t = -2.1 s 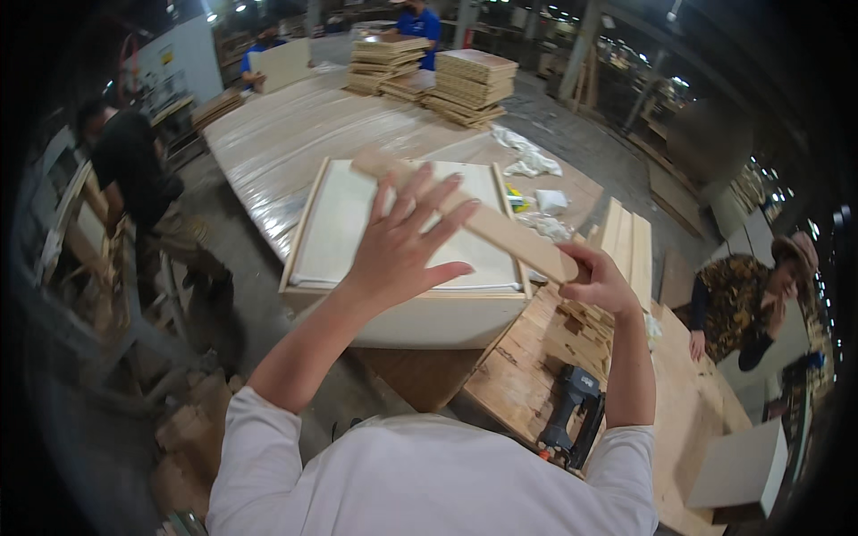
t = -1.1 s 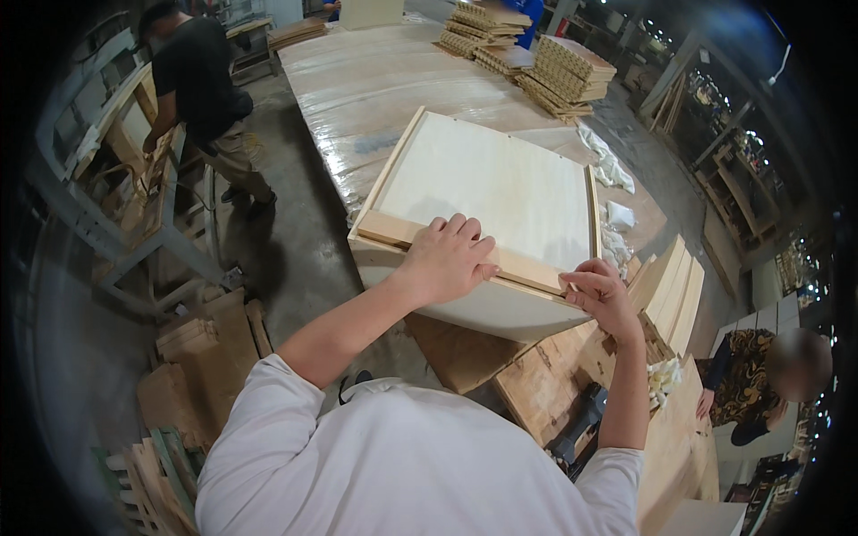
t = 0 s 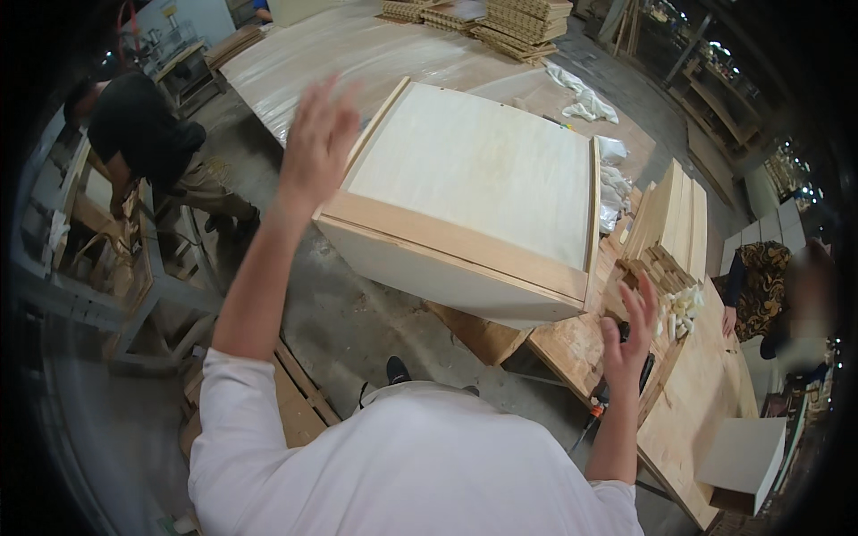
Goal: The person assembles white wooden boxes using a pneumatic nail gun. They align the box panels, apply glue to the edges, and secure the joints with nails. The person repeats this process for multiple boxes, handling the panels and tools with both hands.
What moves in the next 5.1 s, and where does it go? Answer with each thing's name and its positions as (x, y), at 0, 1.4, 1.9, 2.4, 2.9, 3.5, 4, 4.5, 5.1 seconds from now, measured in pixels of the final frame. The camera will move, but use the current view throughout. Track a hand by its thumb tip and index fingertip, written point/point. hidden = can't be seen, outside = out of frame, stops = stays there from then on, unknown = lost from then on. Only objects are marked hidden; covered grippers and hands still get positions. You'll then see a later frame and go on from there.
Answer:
light wooden slat: (456, 243) (477, 248) (485, 249) (492, 254) (496, 256) (535, 242) (526, 242) (526, 239) (554, 219)
white wooden box with recessed panel: (463, 201) (496, 203) (507, 202) (523, 202) (522, 204) (522, 203) (518, 201) (522, 197) (532, 200)
gray pneumatic nail gun: (630, 362) (615, 357) (632, 343) (582, 317) (572, 316) (611, 325) (580, 323) (580, 327) (585, 309)
left hand: (365, 119)/(359, 83) (533, 290)/(545, 263) (532, 291)/(540, 257) (531, 296)/(523, 252) (536, 297)/(523, 252) (576, 257)/(576, 227) (556, 257)/(571, 235) (560, 257)/(574, 236) (545, 234)/(554, 212)
right hand: (601, 320)/(621, 286) (596, 368)/(635, 348) (639, 377)/(642, 354) (623, 344)/(597, 329) (608, 343)/(592, 330) (626, 355)/(618, 331) (580, 349)/(578, 346) (577, 350)/(577, 347) (583, 332)/(580, 329)

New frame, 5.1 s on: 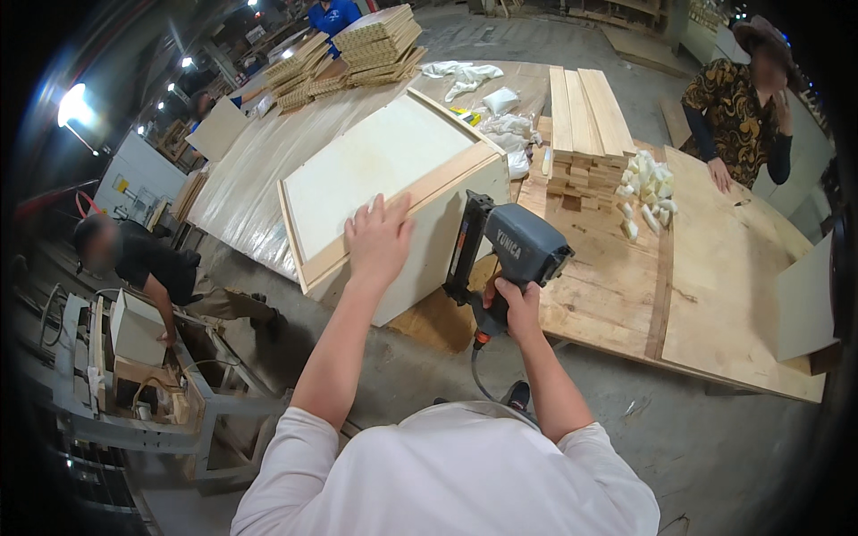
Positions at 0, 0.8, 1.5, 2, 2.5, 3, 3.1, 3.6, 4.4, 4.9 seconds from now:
light wooden slat: (399, 204) (398, 197) (401, 193) (401, 194) (385, 202) (384, 201) (385, 204) (349, 246) (291, 263) (274, 264)
white wooden box with recessed panel: (395, 198) (384, 199) (390, 194) (386, 200) (371, 207) (366, 207) (363, 207) (323, 248) (301, 252) (290, 253)
gray pneumatic nail gun: (509, 257) (483, 255) (460, 273) (441, 302) (431, 310) (445, 315) (455, 323) (500, 356) (480, 354) (486, 354)
left hand: (404, 218)/(402, 198) (407, 217)/(402, 193) (375, 248)/(371, 227) (354, 284)/(336, 243) (357, 290)/(341, 248) (329, 260)/(321, 222) (329, 255)/(314, 227) (419, 272)/(393, 257) (409, 268)/(396, 256) (396, 262)/(394, 259)
right hand: (494, 279)/(494, 278) (476, 277)/(471, 285) (449, 299)/(451, 294) (435, 333)/(436, 324) (421, 342)/(425, 332) (430, 350)/(432, 342) (433, 357)/(435, 348) (458, 378)/(467, 363) (446, 371)/(459, 360) (460, 366)/(466, 358)

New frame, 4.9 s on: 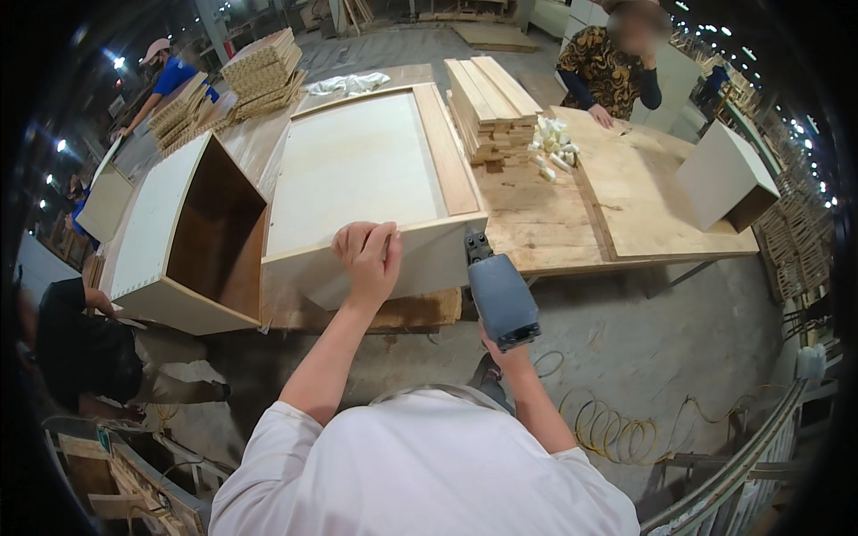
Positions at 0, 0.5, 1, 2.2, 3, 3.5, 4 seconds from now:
light wooden slat: (444, 147) (396, 176) (394, 175) (665, 254) (687, 165) (697, 161) (697, 161)
white wooden box with recessed panel: (369, 188) (344, 186) (346, 173) (714, 145) (680, 149) (644, 122) (644, 122)
gray pneumatic nail gun: (500, 295) (531, 233) (518, 222) hidden (520, 221) stops
white wooden box with dovetail joints: (190, 241) (190, 241) (190, 241) (190, 241) (190, 241) (190, 241) (175, 250)
left hand: (395, 234)/(393, 231) (289, 257)/(263, 259) (306, 265)/(279, 264) (560, 184)/(529, 120) (581, 168)/(575, 179) (389, 353)/(381, 356) (339, 441)/(338, 441)
right hand: (483, 316)/(487, 305) (528, 252)/(538, 217) (497, 231)/(499, 203) (636, 266)/(613, 240) (666, 216)/(656, 216) (418, 222)/(412, 220) (201, 302)/(205, 297)

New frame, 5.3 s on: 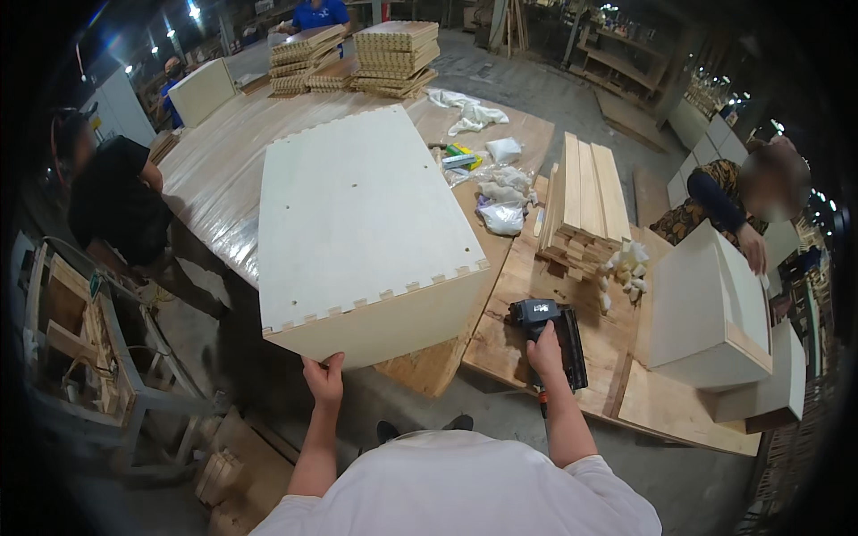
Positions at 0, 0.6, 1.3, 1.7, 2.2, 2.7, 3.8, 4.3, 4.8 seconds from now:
gray pneumatic nail gun: (550, 338) (607, 265) (562, 264) (555, 264) (506, 260) (466, 268) (287, 297) (480, 385) (460, 384)
white wooden box with dovetail joints: (369, 234) (368, 241) (355, 242) (346, 245) (337, 253) (307, 258) (225, 291) (225, 291) (286, 247)
left hand: (338, 352)/(318, 337) (343, 358)/(332, 349) (345, 356)/(334, 350) (345, 355)/(333, 350) (348, 356)/(333, 354) (347, 356)/(333, 355) (324, 371)/(313, 357) (283, 225)/(289, 230) (265, 196)/(278, 191)
right hand: (528, 341)/(549, 318) (602, 267)/(600, 248) (563, 231)/(565, 235) (548, 238)/(555, 239) (501, 236)/(515, 238) (457, 259)/(473, 254) (263, 298)/(301, 300) (473, 434)/(489, 380) (463, 429)/(468, 399)

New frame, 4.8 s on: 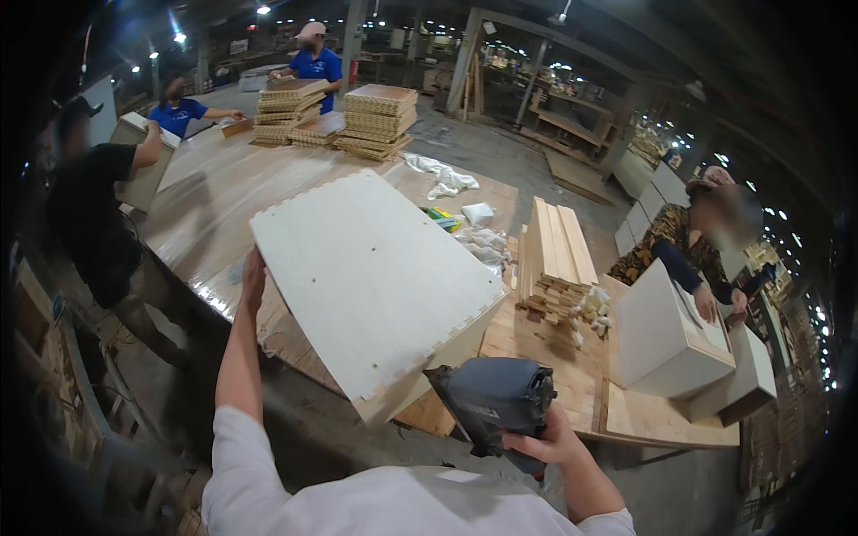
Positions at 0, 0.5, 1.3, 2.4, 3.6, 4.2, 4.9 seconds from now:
gray pneumatic nail gun: (496, 406) (509, 229) (591, 304) (541, 313) (438, 343) (581, 380) (537, 392)
white wooden box with dovetail joints: (375, 288) (345, 308) (425, 303) (399, 319) (343, 341) (445, 319) (315, 231)
left hand: (260, 242)/(270, 239) (327, 443)/(326, 435) (392, 421)/(390, 417) (354, 413)/(345, 416) (329, 438)/(320, 438) (415, 421)/(406, 416) (241, 193)/(246, 193)
right hand: (508, 441)/(507, 416) (501, 235)/(507, 212) (609, 296)/(598, 288) (562, 319)/(550, 305) (463, 363)/(446, 334) (580, 377)/(584, 365) (532, 385)/(538, 383)

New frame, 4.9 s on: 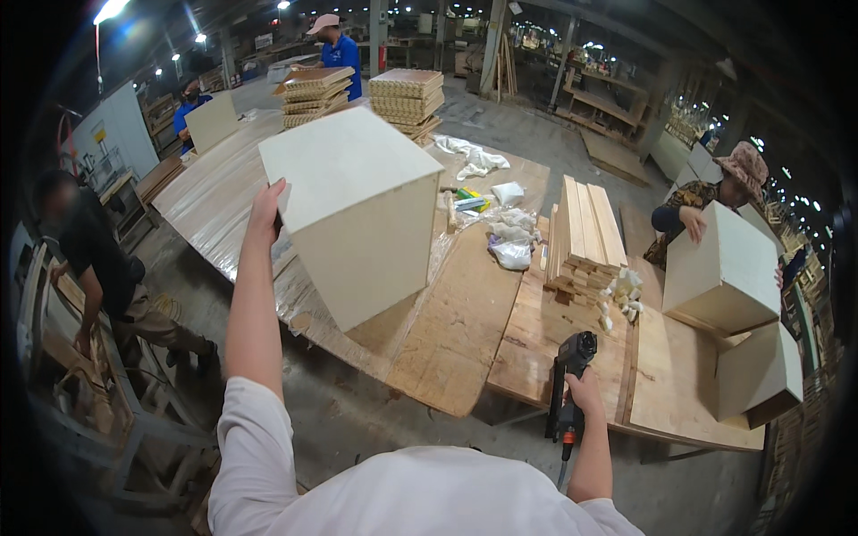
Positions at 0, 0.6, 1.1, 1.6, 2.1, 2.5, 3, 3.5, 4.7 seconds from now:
gray pneumatic nail gun: (570, 382) (578, 385) (579, 378) (629, 295) (601, 293) (592, 294) (545, 313) (538, 314) (455, 340)
white wooden box with dovetail joints: (355, 212) (357, 212) (422, 268) (425, 287) (421, 288) (418, 293) (405, 295) (404, 294) (386, 298)
left hand: (285, 179)/(291, 179) (367, 278)/(367, 277) (340, 255)/(356, 255) (334, 253)/(362, 251) (339, 252)/(366, 250) (338, 252)/(363, 249) (340, 253)/(364, 248) (341, 251)/(366, 249) (345, 249)/(375, 246)
right hand: (565, 374)/(571, 372) (573, 379)/(581, 375) (580, 369)/(585, 366) (644, 293)/(633, 276) (609, 286)/(603, 272) (604, 295)/(600, 280) (559, 326)/(557, 310) (554, 331)/(552, 311) (481, 375)/(472, 344)

